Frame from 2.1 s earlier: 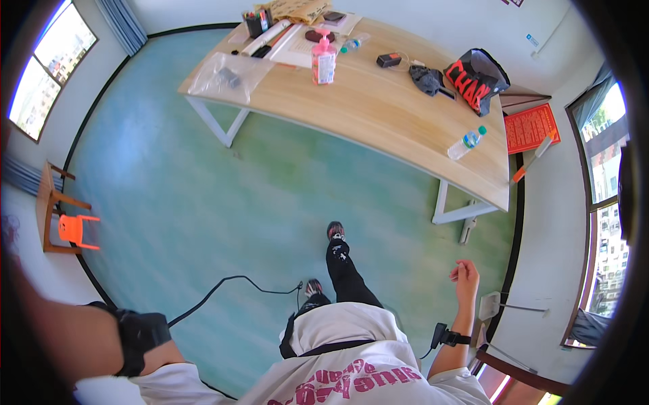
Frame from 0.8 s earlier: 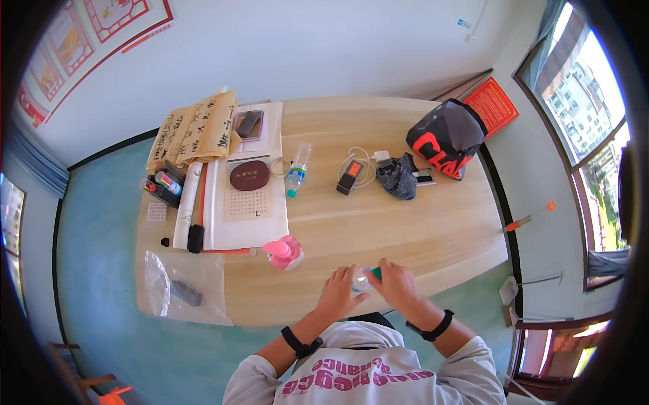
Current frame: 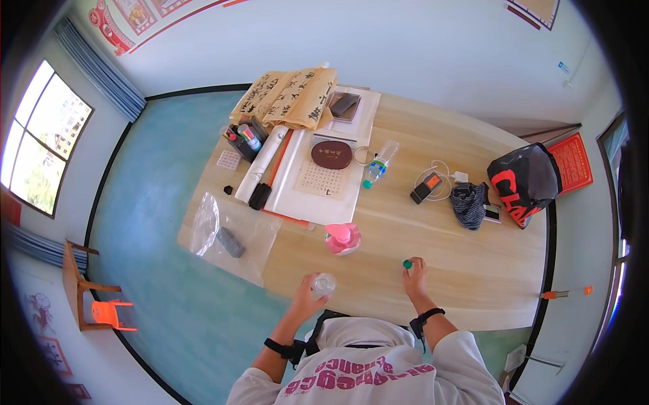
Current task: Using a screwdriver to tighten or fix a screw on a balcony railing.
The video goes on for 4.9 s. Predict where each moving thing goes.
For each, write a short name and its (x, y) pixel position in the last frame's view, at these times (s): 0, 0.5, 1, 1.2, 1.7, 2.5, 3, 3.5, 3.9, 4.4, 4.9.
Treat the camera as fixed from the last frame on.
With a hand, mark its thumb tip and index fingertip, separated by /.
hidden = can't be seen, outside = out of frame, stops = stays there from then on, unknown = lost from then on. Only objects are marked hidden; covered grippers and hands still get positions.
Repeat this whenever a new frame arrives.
clear plastic water bottle: (322, 287) (308, 244) (304, 240) (307, 242) (309, 243) (304, 239) (308, 242) (309, 243) (306, 244) (303, 245) (291, 249)
green bottle cap: (408, 264) hidden hidden hidden hidden hidden hidden hidden hidden hidden (389, 268)
left hand: (329, 295)/(319, 274) (314, 250)/(303, 227) (319, 247)/(315, 219) (321, 249)/(317, 222) (324, 248)/(319, 222) (323, 246)/(318, 220) (325, 249)/(317, 223) (328, 249)/(321, 223) (323, 252)/(318, 226) (322, 253)/(315, 228) (306, 256)/(301, 231)
right hand: (406, 265)/(411, 257) (339, 215)/(342, 211) (341, 201)/(343, 215) (341, 204)/(346, 218) (339, 200)/(342, 217) (340, 195)/(343, 212) (344, 195)/(342, 211) (346, 196)/(344, 211) (344, 199)/(346, 212) (343, 202)/(342, 213) (324, 205)/(326, 216)

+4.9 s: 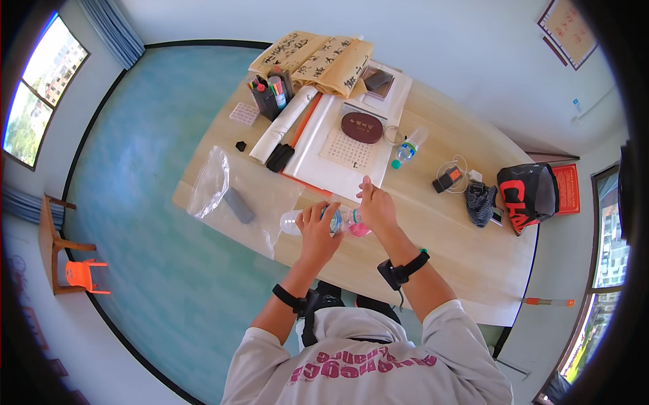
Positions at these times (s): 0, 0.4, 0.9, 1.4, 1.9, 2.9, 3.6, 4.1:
left hand: (337, 230)/(339, 203) (335, 229)/(335, 201) (334, 230)/(333, 202) (333, 232)/(331, 205) stops
right hand: (367, 178)/(360, 190) (363, 174)/(359, 187) (358, 178)/(358, 189) (354, 176)/(353, 187) (356, 177)/(355, 185) (352, 177)/(351, 186) (357, 175)/(353, 186) (375, 175)/(363, 179)

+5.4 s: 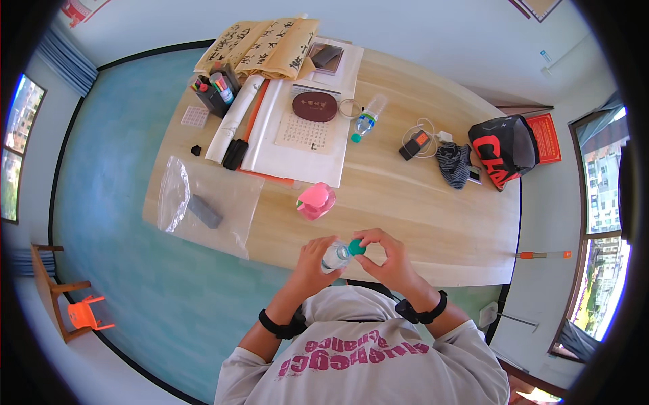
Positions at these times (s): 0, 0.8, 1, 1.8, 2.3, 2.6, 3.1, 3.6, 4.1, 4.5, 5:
clear plastic water bottle: (336, 257) (354, 253) (369, 246) (398, 240) (463, 260) (492, 257) (524, 282) (520, 377) outside outside outside
green bottle cap: (356, 247) (394, 254) (394, 245) (387, 191) (456, 214) (489, 221) (550, 269) (545, 380) hidden outside outside
left hand: (340, 266)/(336, 236) (372, 263)/(383, 238) (378, 256)/(386, 229) (405, 222)/(396, 206) (472, 254)/(463, 224) (492, 270)/(497, 227) (403, 245)/(400, 224) (402, 272)/(405, 263) (458, 357)/(449, 347) (476, 347)/(468, 342) (483, 346)/(480, 345)
right hand: (361, 252)/(364, 243) (397, 240)/(405, 259) (424, 233)/(416, 260) (459, 280)/(452, 286) (473, 279)/(471, 271) (481, 268)/(501, 235) (523, 277)/(531, 271) (528, 376)/(531, 374) outside outside outside

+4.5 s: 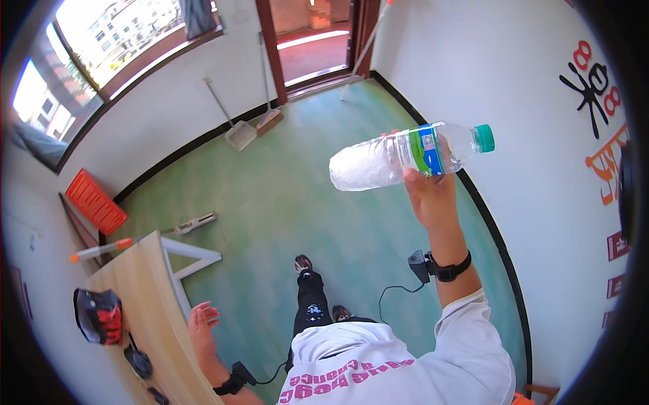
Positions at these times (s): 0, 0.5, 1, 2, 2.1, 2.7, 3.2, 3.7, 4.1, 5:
clear plastic water bottle: (406, 157) (443, 112) (432, 106) (456, 17) (421, 29) (437, 11) (410, 16) outside outside outside
green bottle cap: (484, 139) (475, 70) (468, 93) (468, 8) (440, 21) (455, 4) (425, 13) outside outside outside
left hand: (198, 305)/(209, 302) (229, 195)/(233, 197) (251, 147)/(254, 150) (301, 64)/(302, 67) (303, 57)/(305, 60) (311, 45)/(312, 47) (337, 29)/(337, 31) (337, 21)/(337, 23) (357, 5)/outside (370, 8)/(366, 11)
right hand: (404, 173)/(421, 124) (432, 108)/(452, 102) (439, 90)/(452, 101) (447, 15)/(466, 18) (424, 26)/(440, 24) (428, 11)/(441, 14) (408, 15)/(419, 15) outside outside outside

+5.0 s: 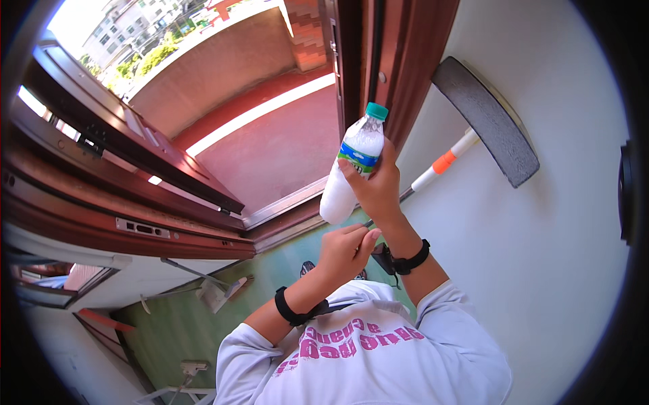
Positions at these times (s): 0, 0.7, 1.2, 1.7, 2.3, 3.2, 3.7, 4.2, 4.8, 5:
clear plastic water bottle: (354, 165) (237, 294) (194, 355) (185, 383) outside outside outside outside outside outside
green bottle cap: (376, 111) (223, 283) (181, 348) (179, 384) outside outside outside outside outside outside
left hand: (377, 236)/(365, 245) (230, 294)/(207, 291) (183, 356)/(169, 354) (175, 386)/(171, 389) outside outside outside outside outside outside
right hand: (341, 160)/(369, 134) (250, 298)/(226, 264) (212, 354)/(178, 337) (200, 382)/(174, 375) outside outside outside outside outside outside

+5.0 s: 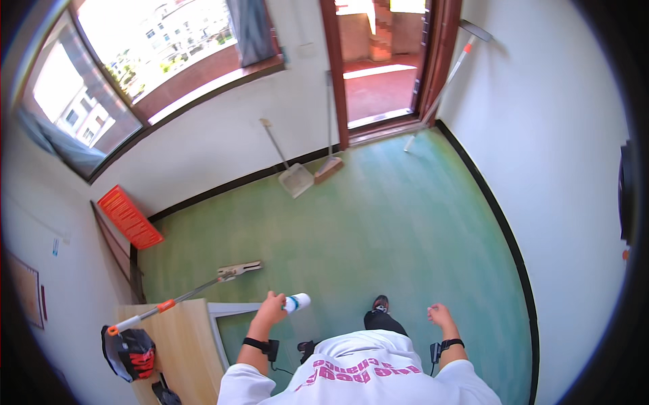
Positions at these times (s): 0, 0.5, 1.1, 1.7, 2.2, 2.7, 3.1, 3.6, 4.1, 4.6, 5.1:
clear plastic water bottle: (294, 303) (324, 247) (371, 175) (386, 113) (380, 61) (363, 32) (340, 27) (315, 18) (282, 18) (232, 34) (208, 76)
green bottle cap: (273, 297) (312, 245) (362, 173) (376, 109) (372, 60) (358, 32) (332, 25) (309, 18) (276, 19) (230, 35) (205, 77)
left hand: (284, 308)/(283, 300) (317, 246)/(311, 236) (367, 175)/(361, 169) (380, 109)/(375, 108) (376, 60)/(372, 59) (361, 32)/(358, 31) (336, 25)/(333, 26) (310, 17)/(308, 18) (277, 18)/(275, 19) (230, 35)/(228, 36) (206, 77)/(203, 79)
right hand: (428, 306)/(431, 304) (459, 295)/(457, 296) (501, 228)/(499, 236) (466, 149)/(465, 152) (415, 87)/(420, 88) outside outside outside outside (222, 3)/(221, 3) (180, 22)/(180, 21)

